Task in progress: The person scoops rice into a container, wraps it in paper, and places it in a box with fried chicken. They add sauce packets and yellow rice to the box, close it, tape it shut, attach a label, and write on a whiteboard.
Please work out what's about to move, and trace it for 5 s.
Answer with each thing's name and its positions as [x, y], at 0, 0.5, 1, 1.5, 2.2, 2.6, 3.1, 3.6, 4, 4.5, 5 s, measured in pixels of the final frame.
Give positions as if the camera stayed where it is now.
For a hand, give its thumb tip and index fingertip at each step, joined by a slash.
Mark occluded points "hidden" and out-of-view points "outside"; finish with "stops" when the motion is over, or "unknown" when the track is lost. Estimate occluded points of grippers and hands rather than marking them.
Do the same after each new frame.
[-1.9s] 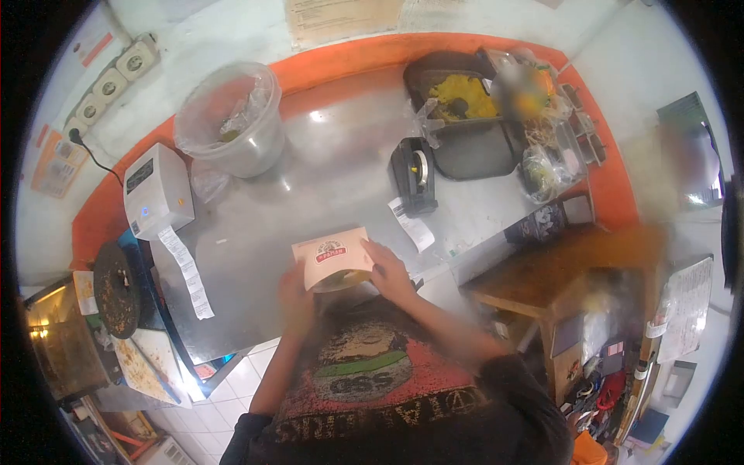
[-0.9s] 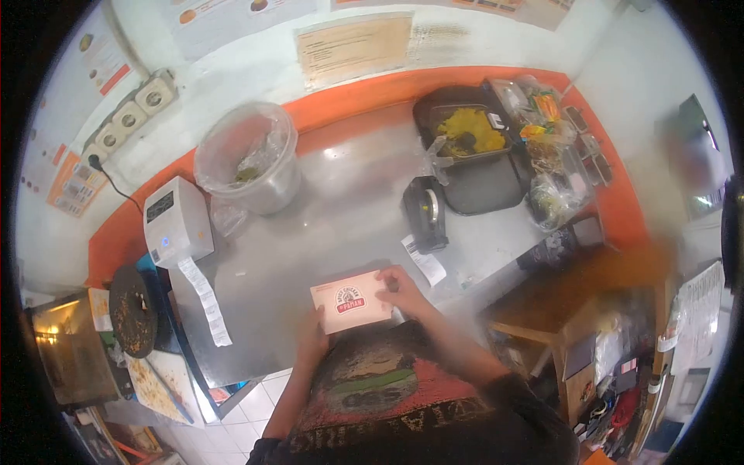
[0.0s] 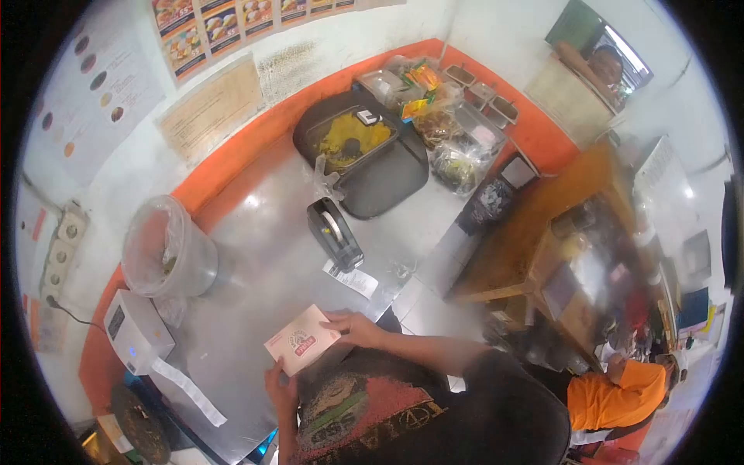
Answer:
paper takeaway food box: [302, 341] [306, 345] [296, 335] [297, 329] [296, 320] [289, 315] [288, 326] [294, 327] [299, 330] [295, 328] [292, 334]
left hand: [297, 375]/[282, 359] [315, 366]/[312, 356] [318, 350]/[301, 328] [318, 349]/[308, 325] [314, 349]/[303, 319] [311, 328]/[273, 300] [299, 333]/[279, 316] [295, 331]/[280, 317] [294, 329]/[280, 316] [294, 330]/[281, 317] [318, 320]/[313, 310]
right hand: [335, 343]/[320, 321] [341, 342]/[323, 336] [339, 331]/[324, 325] [344, 242]/[351, 233] [347, 283]/[347, 280] [311, 322]/[326, 316] [357, 242]/[364, 231] [341, 223]/[351, 220] [346, 244]/[355, 238] [351, 255]/[359, 251] [369, 260]/[373, 260]

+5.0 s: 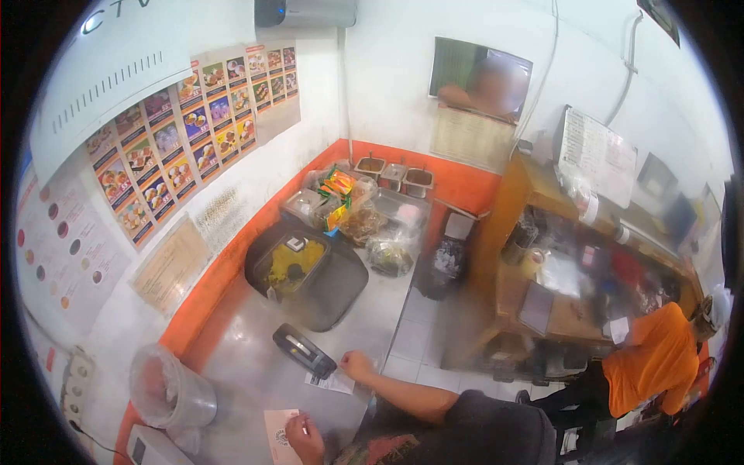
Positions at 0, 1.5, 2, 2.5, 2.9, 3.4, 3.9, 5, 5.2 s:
paper takeaway food box: [284, 435] hidden hidden [284, 430] [279, 442] [281, 441] [280, 430] [500, 341] [495, 329]
short white printed order label: [330, 381] hidden hidden hidden [275, 450] [275, 448] [278, 438] [507, 334] [500, 319]

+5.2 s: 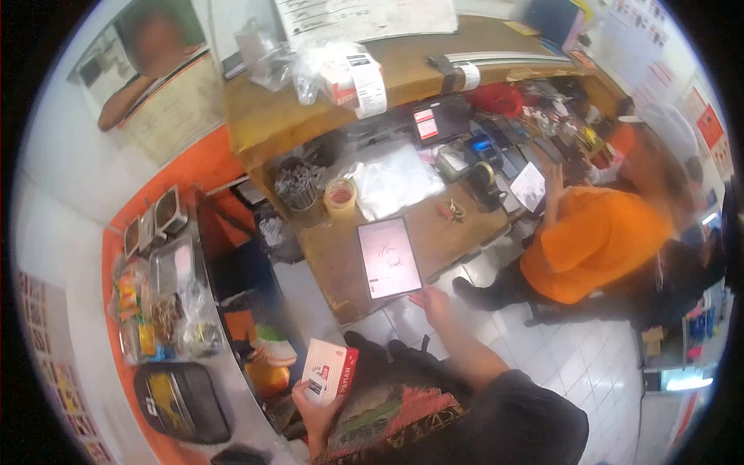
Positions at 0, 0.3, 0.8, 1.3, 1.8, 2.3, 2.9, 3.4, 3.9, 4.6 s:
paper takeaway food box: [329, 372] [314, 324] [341, 267] [357, 237] stops
short white printed order label: [316, 384] [300, 332] [328, 274] [350, 252] hidden hidden hidden [348, 251] stops
tablet computer: [388, 257] [395, 259] [421, 241] [459, 221] [479, 243] [474, 233] [458, 224] [462, 213] stops
bunch of keys: [451, 212] [451, 212] [451, 212] [451, 211] [451, 210] [430, 196] [416, 184] [441, 204] [479, 129] hidden
left hand: [341, 397]/[306, 384] [318, 352]/[289, 330] [345, 288]/[321, 268] [374, 257]/[350, 235] [447, 211]/[458, 201] [430, 196]/[430, 189] [419, 184]/[418, 175] [442, 203]/[442, 193] [431, 178]/[429, 166] [341, 272]/[333, 273]
right hand: [425, 287]/[420, 285] [435, 284]/[425, 279] [462, 268]/[454, 261] [490, 255]/[485, 248] [509, 277]/[502, 274] [502, 264]/[495, 257] [489, 247]/[484, 243] [485, 212]/[483, 208] [497, 117]/[491, 116] [485, 102]/[480, 104]

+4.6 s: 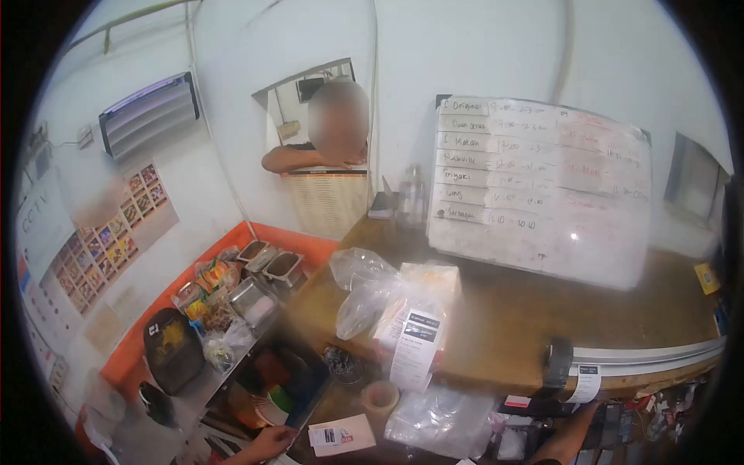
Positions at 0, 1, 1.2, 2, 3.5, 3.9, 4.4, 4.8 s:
clear plastic carrier bag: hidden [435, 417] [429, 417] [433, 416] [374, 433] [363, 456] [324, 454] [290, 435]
left hand: [295, 441]/[296, 435] [332, 451]/[344, 421] [323, 441]/[333, 412] [317, 433]/[325, 407] [346, 448]/[363, 431] [332, 431]/[363, 425] [301, 411]/[308, 416] [272, 415]/[274, 418]
right hand: [616, 381]/[611, 379] [438, 418]/[441, 417] [442, 414]/[447, 414] [436, 423]/[439, 423] [409, 427]/[408, 428] outside outside outside

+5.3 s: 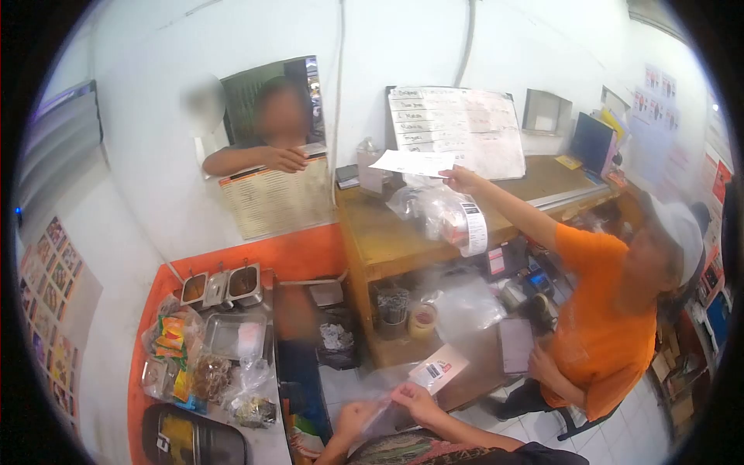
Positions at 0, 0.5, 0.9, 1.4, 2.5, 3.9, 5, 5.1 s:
clear plastic carrier bag: [366, 399] [379, 410] [363, 409] [375, 409] [375, 388] [366, 412] [443, 383] [446, 381]
left hand: [373, 407]/[367, 413] [353, 419]/[353, 418] [321, 406]/[322, 403] [334, 414]/[323, 402] [337, 411]/[334, 410] [332, 399]/[326, 388] [412, 370]/[412, 372] [414, 369]/[412, 371]
right hand: [391, 394]/[393, 396] [397, 385]/[404, 381] [400, 386]/[408, 386] [416, 389]/[421, 384] [431, 366]/[432, 362] [446, 385]/[430, 354] [449, 399]/[453, 363] [450, 397]/[456, 362]

